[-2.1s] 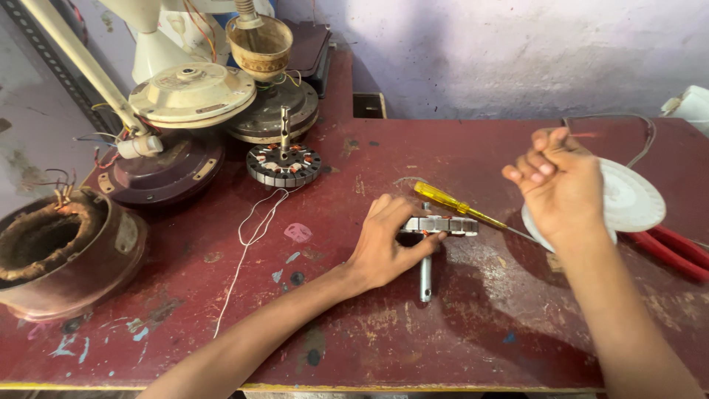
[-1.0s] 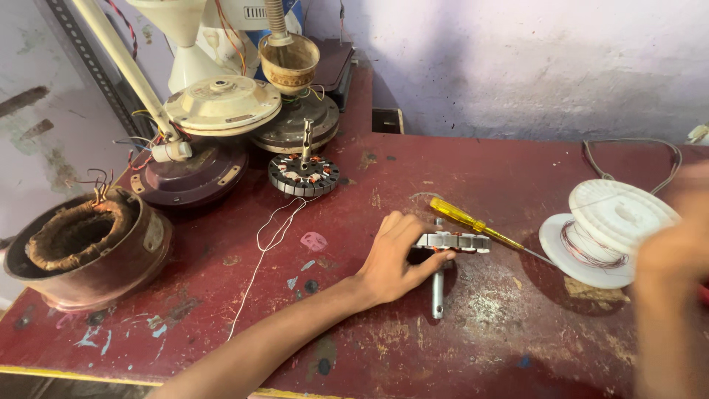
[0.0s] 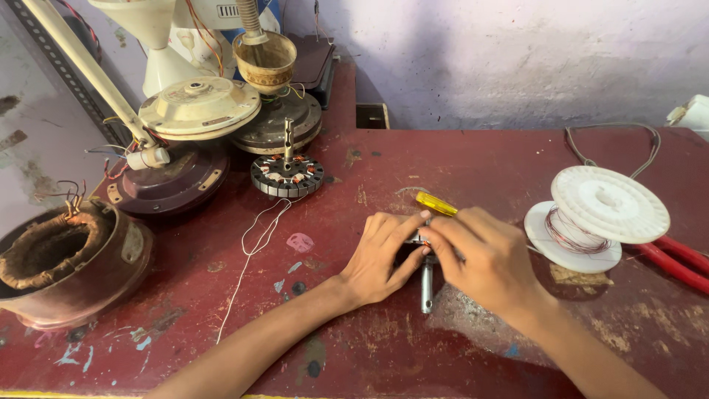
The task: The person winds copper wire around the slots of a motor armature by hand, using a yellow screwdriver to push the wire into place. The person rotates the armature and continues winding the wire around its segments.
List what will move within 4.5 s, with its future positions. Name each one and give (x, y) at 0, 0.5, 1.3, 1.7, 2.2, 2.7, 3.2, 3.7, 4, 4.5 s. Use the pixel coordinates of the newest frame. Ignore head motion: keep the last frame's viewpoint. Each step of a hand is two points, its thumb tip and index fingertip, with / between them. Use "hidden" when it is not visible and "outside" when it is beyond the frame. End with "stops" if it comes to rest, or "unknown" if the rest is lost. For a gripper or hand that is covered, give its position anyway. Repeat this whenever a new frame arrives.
left hand: (423, 253)/(427, 214) (422, 252)/(426, 217) (422, 248)/(426, 211) (420, 250)/(427, 214) (414, 244)/(424, 213) stops
right hand: (429, 231)/(436, 223) (440, 244)/(444, 236) (444, 238)/(445, 240) (429, 253)/(440, 266) (416, 265)/(427, 267) (412, 272)/(429, 273) (407, 280)/(425, 281) (404, 281)/(423, 288) (404, 282)/(424, 287) (396, 281)/(414, 288)

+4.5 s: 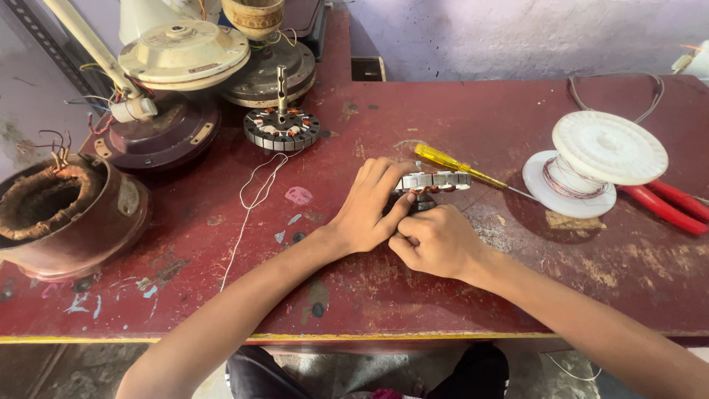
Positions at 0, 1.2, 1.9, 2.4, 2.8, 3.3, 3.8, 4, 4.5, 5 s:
thin copper wire strand: hidden hidden hidden hidden hidden (417, 220) (455, 178) (452, 175) (444, 172) (432, 160)
right hand: (394, 236)/(411, 242) (392, 239)/(407, 243) (390, 238)/(407, 243) (389, 237)/(405, 241) (397, 238)/(414, 247) (422, 221)/(436, 226) (460, 173)/(471, 173) (465, 162)/(474, 166) (453, 152)/(475, 153) (443, 153)/(447, 145)

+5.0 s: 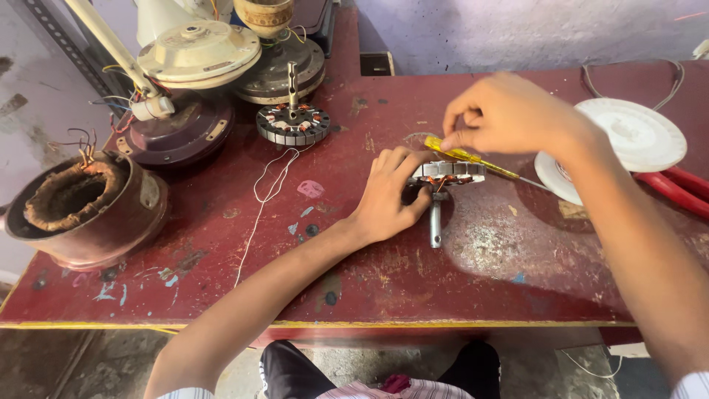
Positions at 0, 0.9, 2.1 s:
thin copper wire strand: (442, 153) (426, 140) (419, 145)
left hand: (424, 193)/(432, 157) (417, 193)/(424, 164) (419, 207)/(436, 172)
right hand: (453, 146)/(457, 138) (433, 140)/(439, 129) (445, 160)/(420, 137)

